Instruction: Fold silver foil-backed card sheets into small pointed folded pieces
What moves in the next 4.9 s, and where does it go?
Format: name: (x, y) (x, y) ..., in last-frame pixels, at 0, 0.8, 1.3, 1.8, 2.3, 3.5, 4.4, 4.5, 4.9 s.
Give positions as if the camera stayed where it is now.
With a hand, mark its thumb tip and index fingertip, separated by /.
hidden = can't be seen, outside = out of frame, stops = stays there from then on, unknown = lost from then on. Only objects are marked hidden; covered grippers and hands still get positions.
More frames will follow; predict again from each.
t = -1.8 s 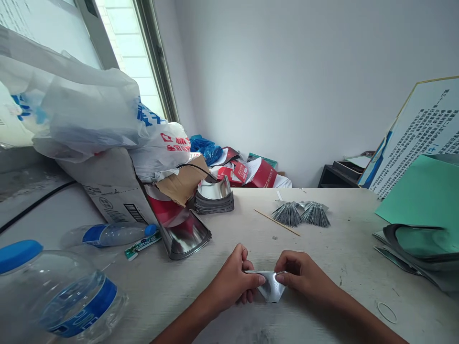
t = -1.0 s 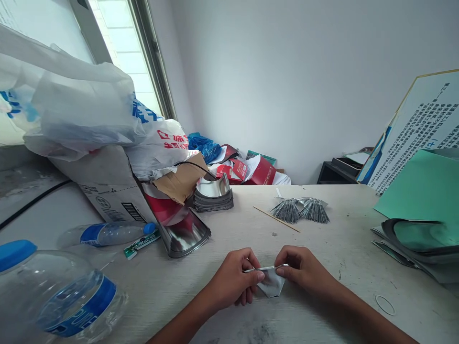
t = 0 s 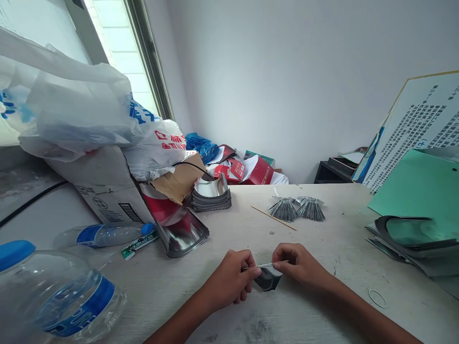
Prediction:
small folded silver foil piece: (268, 276) (271, 284) (270, 279) (274, 273) (275, 268) (279, 279) (273, 275) (277, 273) (331, 266)
left hand: (262, 271)/(254, 276) (265, 280)/(256, 286) (261, 271)/(252, 280) (264, 263)/(252, 279) (262, 257)/(250, 273) (264, 279)/(250, 295) (266, 277)/(267, 268) (267, 275)/(269, 266) unknown
right hand: (273, 268)/(275, 269) (270, 275)/(275, 279) (274, 267)/(281, 273) (279, 258)/(294, 261) (283, 250)/(299, 255) (280, 256)/(293, 264) (273, 260)/(279, 263) (274, 257)/(280, 262) (311, 237)/(308, 241)

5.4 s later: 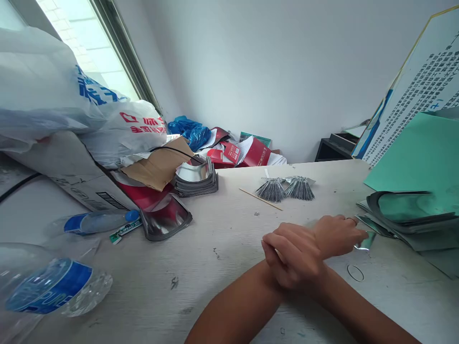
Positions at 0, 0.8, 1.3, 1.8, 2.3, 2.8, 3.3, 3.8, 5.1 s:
small folded silver foil piece: (365, 240) (377, 230) (360, 218) stops
silver foil-backed card sheet: (166, 217) (166, 217) (166, 217) (166, 217) (165, 217) (162, 220) (147, 208) (227, 236) (249, 263)
right hand: (271, 243)/(265, 251) (273, 233)/(270, 242) (277, 229)/(276, 233) (271, 232)/(270, 238) (270, 232)/(270, 238) (270, 233)/(269, 240) (266, 237)/(266, 244) (244, 256)/(242, 225) (264, 238)/(260, 233)

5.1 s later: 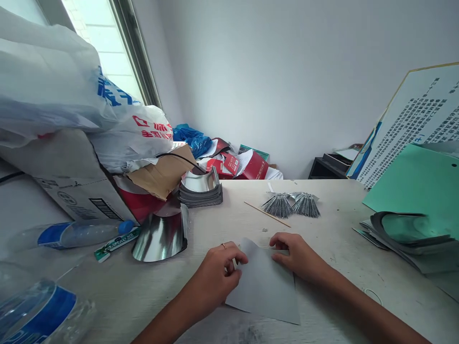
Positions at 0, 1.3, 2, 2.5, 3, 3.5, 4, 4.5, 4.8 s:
silver foil-backed card sheet: (263, 284) (267, 295) (264, 278) (256, 286) (254, 287) (249, 301) (249, 298) stops
left hand: (235, 271)/(247, 268) (228, 282)/(248, 283) (228, 289)/(253, 273) (228, 291)/(263, 268) (235, 293)/(250, 287) (228, 299)/(251, 288) (226, 291)/(241, 301) (225, 288)/(237, 299) (228, 285)/(239, 290)
right hand: (277, 256)/(272, 250) (273, 259)/(275, 251) (279, 253)/(269, 235) (273, 272)/(259, 249) (259, 288)/(245, 258) (255, 298)/(245, 268) (257, 293)/(248, 274) stops

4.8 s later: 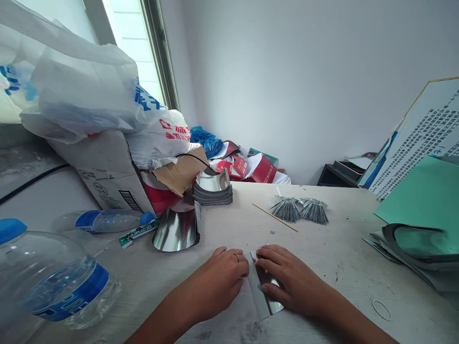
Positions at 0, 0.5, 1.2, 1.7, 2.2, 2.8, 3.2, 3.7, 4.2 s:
left hand: (238, 279)/(248, 285) (241, 276)/(261, 283) (243, 281)/(261, 277) (255, 285)/(262, 273) (255, 296)/(261, 265) (253, 297)/(261, 263) (251, 297)/(260, 264) unknown
right hand: (263, 292)/(255, 271) (262, 288)/(258, 272) (265, 300)/(258, 271) (266, 297)/(260, 272) (268, 297)/(257, 266) (264, 294)/(257, 263) (262, 295)/(257, 257) stops

